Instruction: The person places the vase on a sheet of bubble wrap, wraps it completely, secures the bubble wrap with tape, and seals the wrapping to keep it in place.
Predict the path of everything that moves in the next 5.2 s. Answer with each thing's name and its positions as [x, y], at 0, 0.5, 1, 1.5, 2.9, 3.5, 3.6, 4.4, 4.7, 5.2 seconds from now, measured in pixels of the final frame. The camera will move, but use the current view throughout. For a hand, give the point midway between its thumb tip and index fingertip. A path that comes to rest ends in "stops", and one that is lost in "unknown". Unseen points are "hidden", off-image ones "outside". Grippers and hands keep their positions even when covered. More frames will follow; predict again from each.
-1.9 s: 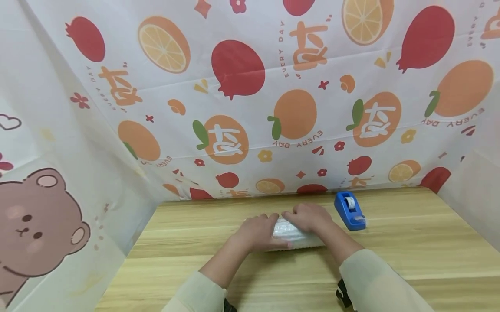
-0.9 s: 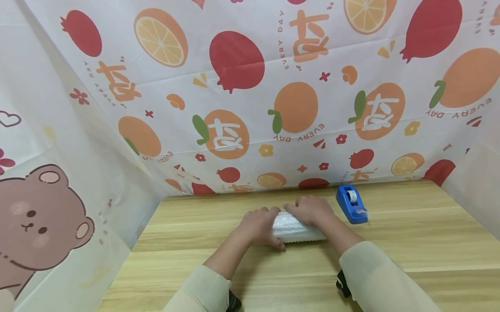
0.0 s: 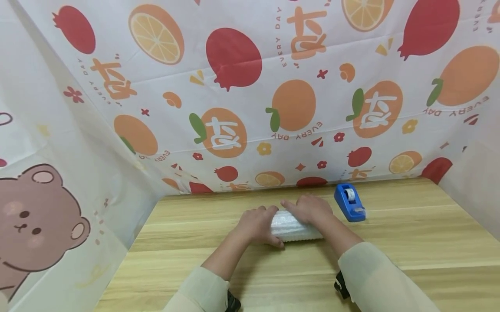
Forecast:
left hand: [267, 231] [267, 231] [268, 230] [268, 230] [266, 226] [269, 210] [268, 207] [267, 213] [269, 220] [265, 223]
right hand: [278, 206] [277, 206] [277, 204] [275, 206] [272, 222] stops

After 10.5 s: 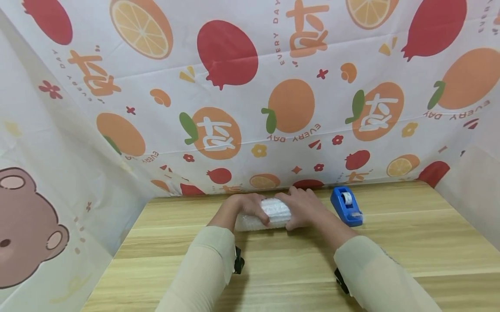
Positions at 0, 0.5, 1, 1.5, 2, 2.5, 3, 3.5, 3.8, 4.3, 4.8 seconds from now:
bubble-wrapped vase: [275, 213] [274, 213] [274, 214] [276, 214] [275, 215] [277, 218] [279, 223] [282, 222] [283, 220] [281, 218] [280, 215]
right hand: [266, 214] [266, 215] [266, 216] [267, 216] [266, 216] [267, 221] [269, 229] [272, 227] [272, 222] [273, 221] [272, 217]

